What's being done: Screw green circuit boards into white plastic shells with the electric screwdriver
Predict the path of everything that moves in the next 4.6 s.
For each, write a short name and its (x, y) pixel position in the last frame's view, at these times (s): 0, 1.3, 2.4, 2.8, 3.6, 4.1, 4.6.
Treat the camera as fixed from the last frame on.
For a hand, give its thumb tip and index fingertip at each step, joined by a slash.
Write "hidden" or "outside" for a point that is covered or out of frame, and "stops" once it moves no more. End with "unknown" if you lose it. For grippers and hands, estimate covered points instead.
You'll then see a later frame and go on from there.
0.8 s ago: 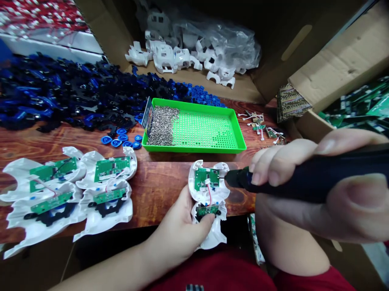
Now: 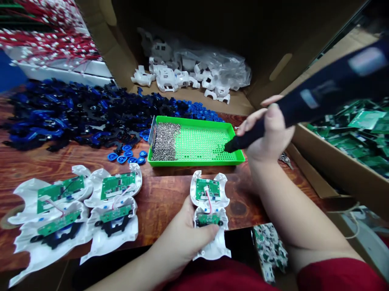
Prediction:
dark blue electric screwdriver: (316, 99) (254, 149) (297, 100) (270, 83) (287, 115) (286, 203) (284, 209)
white plastic shell pair with wired green circuit boards: (210, 212) (211, 211) (208, 209) (206, 205) stops
left hand: (223, 227)/(212, 198) (219, 220)/(210, 189) (222, 229)/(211, 194) (218, 218)/(210, 192) (217, 212)/(215, 195) stops

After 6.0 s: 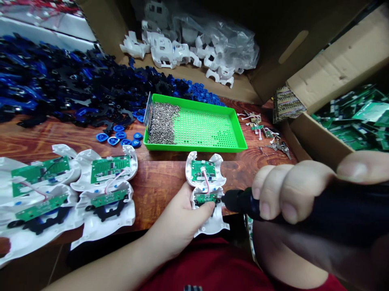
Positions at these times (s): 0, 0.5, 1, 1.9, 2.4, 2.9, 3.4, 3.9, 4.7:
dark blue electric screwdriver: hidden hidden hidden (344, 82) (293, 52) (293, 54) hidden hidden hidden

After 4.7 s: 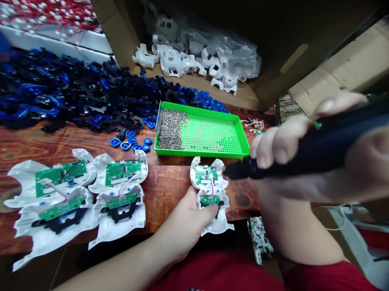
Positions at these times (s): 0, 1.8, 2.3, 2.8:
dark blue electric screwdriver: hidden hidden (320, 185) (338, 163)

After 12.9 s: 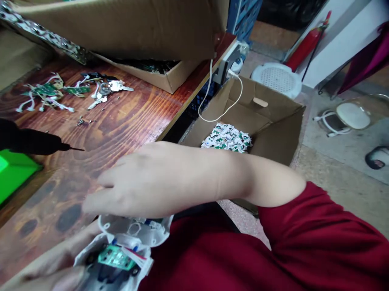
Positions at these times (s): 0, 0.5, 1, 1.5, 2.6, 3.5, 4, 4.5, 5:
white plastic shell pair with wired green circuit boards: (125, 242) (111, 244) (98, 246) (85, 247) (70, 279) outside outside outside outside
right hand: (107, 202)/(89, 208) (198, 167)/(176, 165) unknown

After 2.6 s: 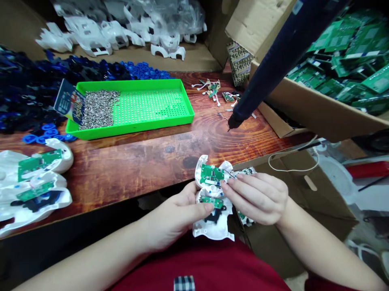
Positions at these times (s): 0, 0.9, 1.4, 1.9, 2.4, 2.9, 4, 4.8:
white plastic shell pair with wired green circuit boards: (213, 194) (200, 188) (201, 194) (200, 199) (199, 201) stops
left hand: (216, 206)/(219, 180) (204, 208)/(202, 175) (202, 204)/(204, 183) (200, 210)/(204, 188) (200, 211)/(203, 193) (200, 215)/(202, 188) (198, 215)/(201, 190) (197, 218)/(198, 188)
right hand: (230, 195)/(227, 195) (222, 200)/(220, 191) (214, 220)/(200, 219) (218, 218)/(206, 219) (219, 204)/(221, 193) (219, 199)/(207, 189) (214, 206)/(203, 205) (211, 209)/(198, 203)

